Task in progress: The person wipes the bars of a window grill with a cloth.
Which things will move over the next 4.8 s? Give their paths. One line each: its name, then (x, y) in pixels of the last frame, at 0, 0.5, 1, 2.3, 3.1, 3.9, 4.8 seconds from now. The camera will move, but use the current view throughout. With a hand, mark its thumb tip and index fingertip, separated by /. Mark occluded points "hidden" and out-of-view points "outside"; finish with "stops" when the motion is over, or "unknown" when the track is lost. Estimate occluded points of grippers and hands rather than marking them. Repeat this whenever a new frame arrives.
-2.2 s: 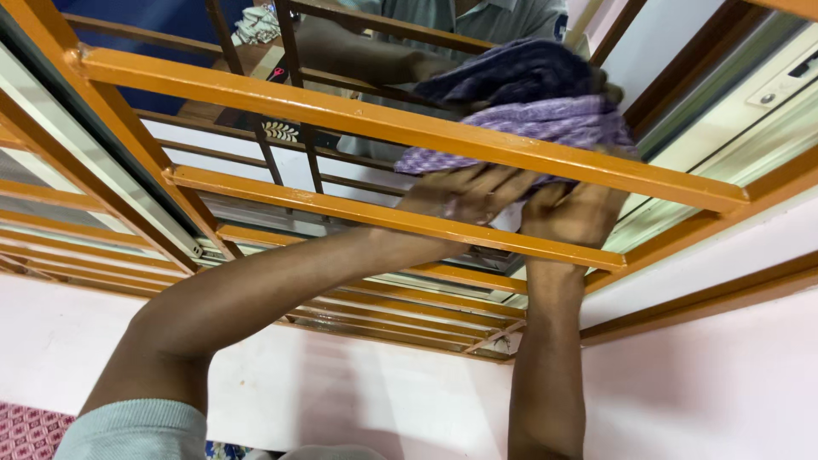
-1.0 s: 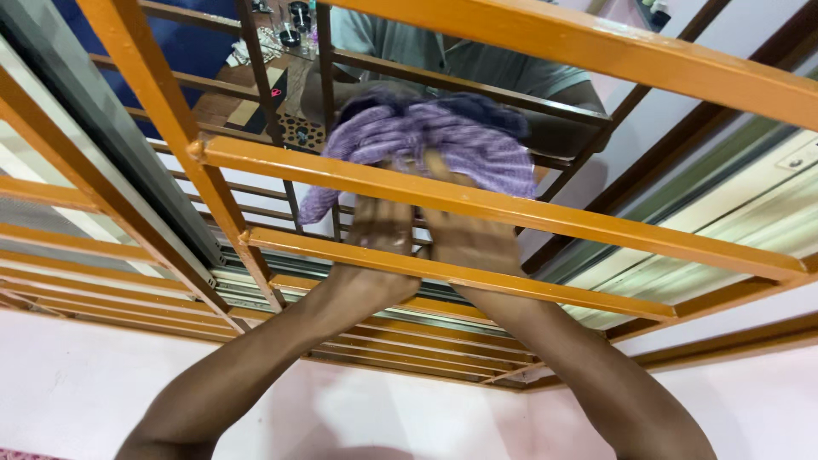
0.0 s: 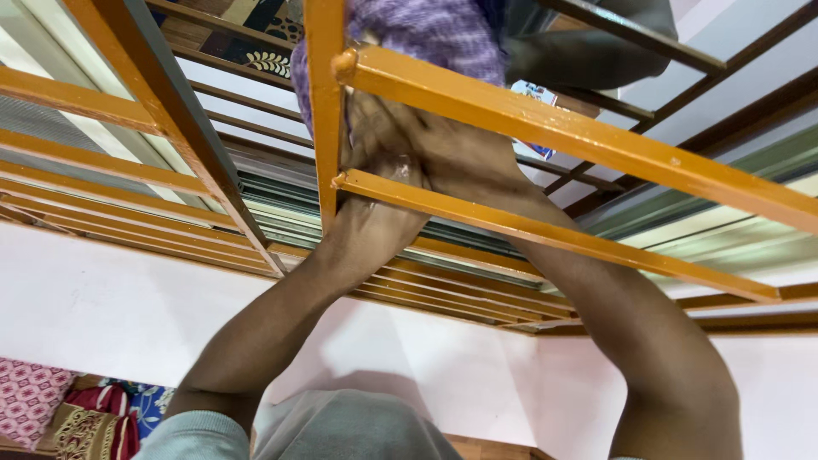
purple checkered cloth: (409, 45) (472, 95) (510, 54) (676, 142) (407, 114) (460, 135) (440, 124)
left hand: (408, 194)/(407, 174) (447, 198)/(458, 142) (462, 156)/(458, 84) (638, 202)/(680, 166) (430, 137)/(421, 89) (458, 144)/(447, 122) (446, 138)/(426, 112)
right hand: (416, 142)/(391, 88) (496, 171)/(476, 130) (488, 120)/(490, 55) (657, 163)/(701, 158) (449, 122)/(441, 80) (470, 279)/(469, 271) (423, 271)/(426, 254)

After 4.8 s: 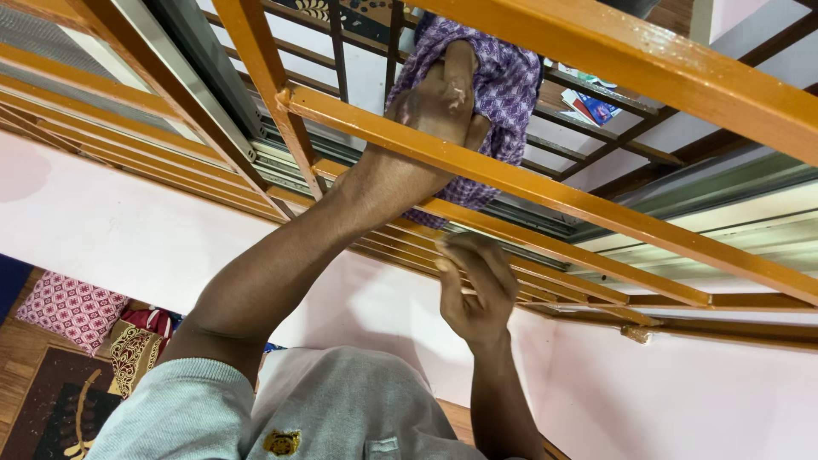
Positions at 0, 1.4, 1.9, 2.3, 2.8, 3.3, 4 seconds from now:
purple checkered cloth: (476, 102) (461, 95) (431, 92) (492, 97) (631, 133) (657, 151) (450, 52)
left hand: (480, 117)/(463, 88) (450, 168)/(476, 119) (404, 158)/(401, 140) (507, 204)/(506, 153) (598, 212)/(613, 155) (614, 203)/(640, 151) (447, 149)/(423, 93)
right hand: (439, 256)/(444, 238) (484, 140)/(510, 104) (429, 142)/(397, 91) (504, 165)/(515, 115) (562, 198)/(616, 180) (592, 198)/(622, 189) (457, 117)/(476, 67)

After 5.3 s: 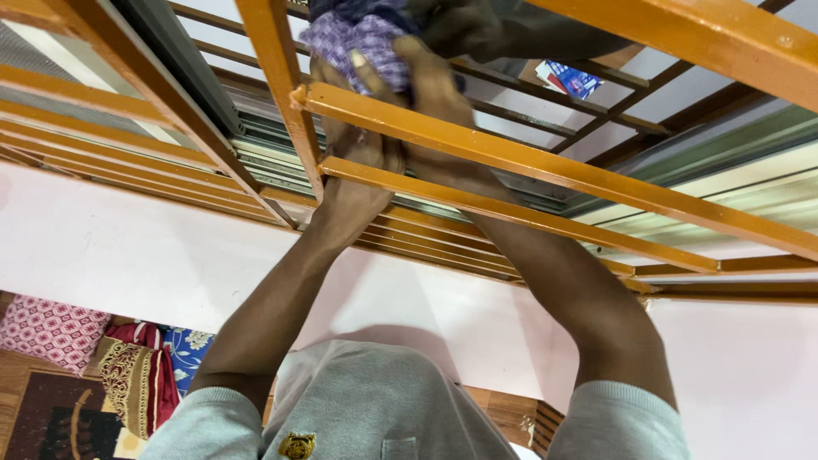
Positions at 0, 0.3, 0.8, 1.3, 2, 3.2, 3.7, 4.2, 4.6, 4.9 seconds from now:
purple checkered cloth: (358, 51) (370, 97) (572, 93) (629, 125) (414, 47) (421, 76) (447, 153) (454, 164) (441, 135) (443, 120)
left hand: (381, 151)/(384, 125) (389, 159)/(382, 147) (525, 172)/(539, 107) (560, 192)/(573, 174) (424, 141)/(412, 93) (432, 145)/(402, 95) (438, 148)/(416, 96) (428, 140)/(411, 118) (413, 144)/(401, 109) (409, 146)/(407, 110)
right hand: (381, 104)/(372, 57) (388, 130)/(383, 82) (563, 111)/(582, 98) (589, 157)/(615, 148) (420, 104)/(432, 67) (443, 122)/(439, 99) (473, 253)/(476, 241) (432, 244)/(440, 225) (408, 240)/(429, 212) (403, 269)/(398, 238)

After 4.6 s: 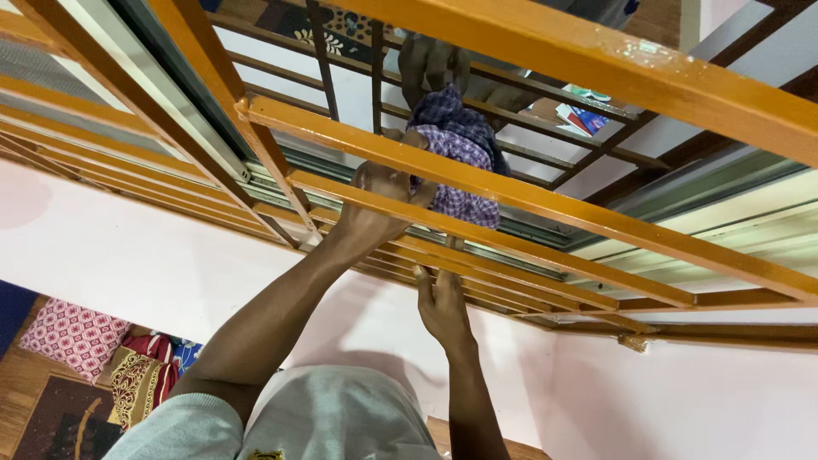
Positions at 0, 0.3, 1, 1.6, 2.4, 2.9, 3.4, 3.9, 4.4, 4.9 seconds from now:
purple checkered cloth: (458, 176) (460, 163) (458, 165) (449, 152) (440, 152) (443, 147) (461, 143) (454, 150) (461, 140) (571, 184)
left hand: (431, 182)/(422, 150) (427, 183)/(428, 152) (434, 174)/(422, 133) (429, 186)/(425, 163) (428, 277)/(428, 273) (422, 245)/(437, 212) (389, 159)/(407, 182) (448, 169)/(445, 157) (440, 162)/(434, 130) (518, 219)/(529, 184)
right hand: (418, 268)/(440, 243) (412, 297)/(410, 267) (415, 272)/(428, 241) (427, 229)/(434, 188) (448, 180)/(453, 170) (462, 181)/(460, 171) (456, 186)/(471, 166) (444, 203)/(456, 183) (438, 185)/(450, 144) (483, 227)/(516, 212)

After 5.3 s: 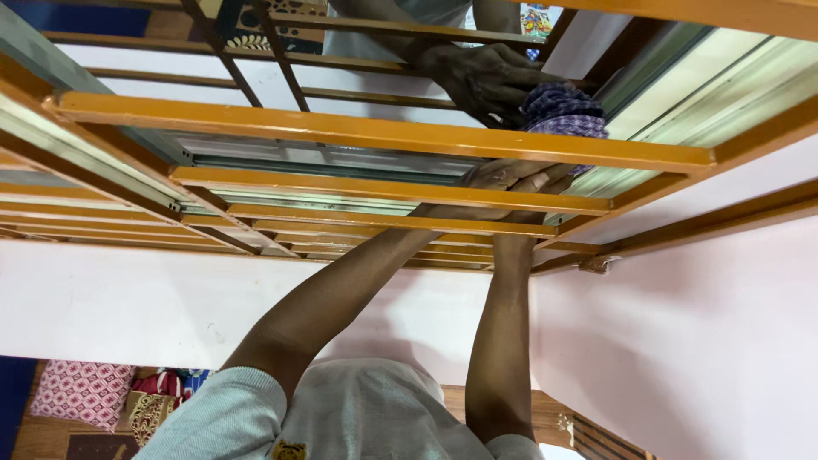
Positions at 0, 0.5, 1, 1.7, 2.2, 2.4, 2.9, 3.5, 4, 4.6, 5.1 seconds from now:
purple checkered cloth: (566, 138) (509, 140) (349, 128) (365, 147) (453, 143) (471, 142) (537, 146) (540, 149) (508, 149) (388, 137) (332, 143)
left hand: (520, 209)/(534, 167) (491, 210)/(494, 174) (388, 209)/(380, 191) (367, 180)/(347, 141) (453, 203)/(452, 146) (462, 208)/(467, 152) (497, 164)/(510, 139) (501, 156)/(528, 149) (488, 153)/(497, 144) (388, 187)/(381, 176) (335, 190)/(334, 188)
right hand: (503, 172)/(538, 153) (480, 186)/(516, 147) (385, 189)/(382, 150) (402, 190)/(396, 174) (446, 192)/(462, 167) (455, 193)/(479, 172) (478, 183)/(517, 162) (488, 169)/(498, 156) (494, 152)/(527, 135) (378, 177)/(374, 150) (317, 163)/(315, 145)

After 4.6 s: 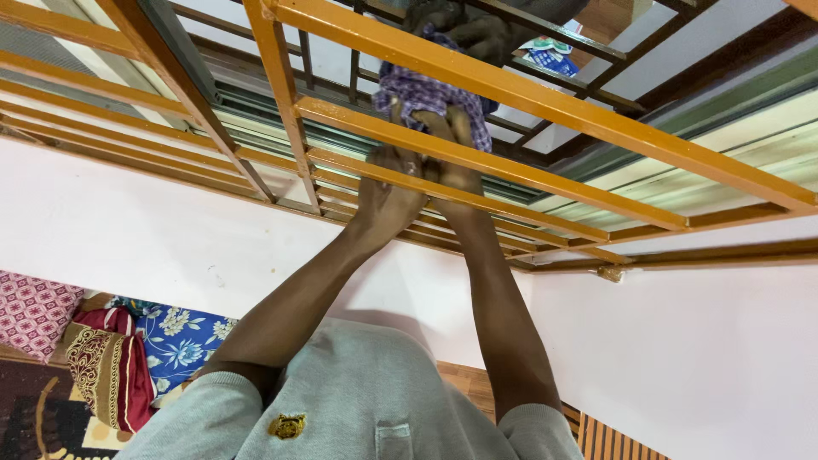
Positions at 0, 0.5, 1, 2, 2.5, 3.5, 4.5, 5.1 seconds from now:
purple checkered cloth: (432, 109) (368, 105) (454, 132) (355, 112) (511, 150) (525, 162) (503, 161) (499, 155)
left hand: (420, 162)/(414, 149) (362, 155)/(360, 153) (438, 182)/(445, 130) (379, 160)/(370, 150) (494, 188)/(500, 158) (501, 188)/(520, 130) (498, 228)/(501, 208) (434, 228)/(430, 215)
right hand: (417, 150)/(417, 119) (352, 124)/(351, 103) (461, 157)/(464, 136) (398, 130)/(395, 100) (508, 170)/(525, 144) (495, 247)/(488, 230) (526, 168)/(515, 163) (522, 171)/(508, 175)

